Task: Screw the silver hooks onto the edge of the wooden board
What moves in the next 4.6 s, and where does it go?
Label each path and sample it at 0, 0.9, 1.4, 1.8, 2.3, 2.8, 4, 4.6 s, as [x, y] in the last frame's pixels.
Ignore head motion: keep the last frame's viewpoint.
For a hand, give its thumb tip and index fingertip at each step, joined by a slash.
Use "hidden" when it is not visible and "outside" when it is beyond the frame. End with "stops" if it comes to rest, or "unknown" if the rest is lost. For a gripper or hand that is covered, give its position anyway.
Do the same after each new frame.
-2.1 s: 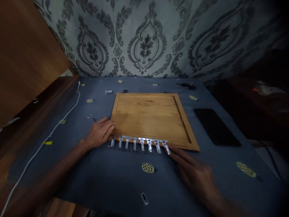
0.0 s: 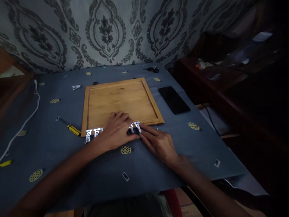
left hand: [138, 135]/[131, 126] [141, 135]/[135, 125] [140, 133]/[136, 124] [140, 133]/[137, 124] [139, 132]/[137, 124] [141, 132]/[137, 124] [80, 104]/[85, 102] [76, 89]/[74, 86]
right hand: [142, 134]/[137, 133] [143, 133]/[137, 132] [144, 133]/[136, 129] [150, 133]/[141, 128] [151, 133]/[139, 128] [150, 134]/[138, 128] [150, 133]/[139, 131] [150, 132]/[140, 130]

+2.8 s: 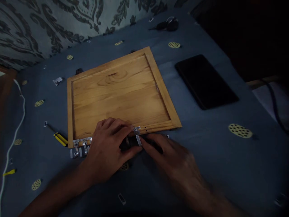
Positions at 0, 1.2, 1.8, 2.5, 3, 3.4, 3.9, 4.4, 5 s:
silver metal hook: [138, 136] [140, 130] [141, 129] [139, 132] [137, 133] [137, 134] stops
left hand: [139, 145]/[134, 131] [59, 108]/[67, 104] [59, 84]/[57, 81] [67, 93]/[64, 88] [55, 91]/[59, 93] [117, 118]/[119, 119] [138, 133]/[138, 136] [137, 132]/[137, 135] [141, 135]/[133, 133]
right hand: [154, 148]/[136, 137] [155, 141]/[139, 136] [154, 140]/[140, 134] [153, 142]/[136, 137] [153, 143]/[136, 139] stops

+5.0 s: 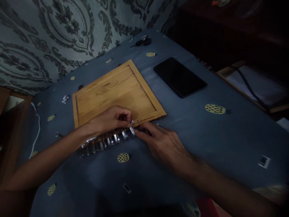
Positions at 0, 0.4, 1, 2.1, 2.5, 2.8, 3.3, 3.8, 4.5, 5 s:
yellow and black screwdriver: [70, 144] [70, 144] [70, 144] [70, 144] [62, 148] [22, 153] [106, 117] [110, 114] [113, 112] [113, 111]
left hand: [133, 126]/[127, 125] [133, 125]/[126, 126] [124, 128]/[134, 127] [59, 140]/[63, 134] [57, 152]/[63, 151] [42, 152]/outside [113, 119]/[93, 97] [118, 117]/[99, 95] [121, 116]/[106, 90] [122, 117]/[110, 91]

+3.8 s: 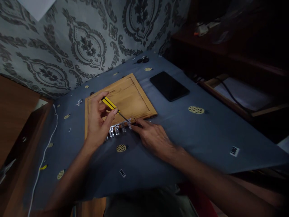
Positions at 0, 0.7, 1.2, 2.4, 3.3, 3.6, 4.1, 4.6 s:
left hand: [118, 109]/[107, 94] [120, 109]/[112, 91] [121, 109]/[114, 92] [116, 106]/[112, 95] [112, 108]/[109, 99] [114, 108]/[110, 98] [113, 109]/[113, 101] [114, 105]/[110, 97]

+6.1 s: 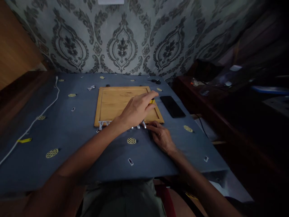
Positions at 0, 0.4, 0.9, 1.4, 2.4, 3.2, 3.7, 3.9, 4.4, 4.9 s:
yellow and black screwdriver: [151, 103] [153, 102] [154, 102] [152, 102] [156, 104] [154, 104] [155, 104] [155, 104] [155, 104] [157, 106]
left hand: [152, 104]/[158, 98] [155, 102]/[156, 100] [155, 103]/[158, 101] [153, 103]/[158, 100] [159, 107]/[161, 105] [157, 106]/[159, 104] [157, 105]/[159, 104] [157, 105]/[159, 105] [158, 105]/[160, 105] [160, 108]/[162, 105]
right hand: [152, 130]/[141, 126] [152, 130]/[141, 126] [152, 130]/[141, 127] [152, 131]/[141, 126] [147, 130]/[141, 128] [145, 128]/[141, 128] stops

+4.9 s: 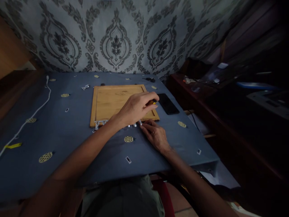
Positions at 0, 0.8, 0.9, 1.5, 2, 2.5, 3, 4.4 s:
left hand: [155, 105]/[157, 103] [135, 96]/[139, 100] [141, 116]/[135, 113] [138, 127]/[133, 120] [137, 127]/[133, 121] [137, 127]/[134, 121] [137, 128]/[133, 121] [154, 87]/[156, 88]

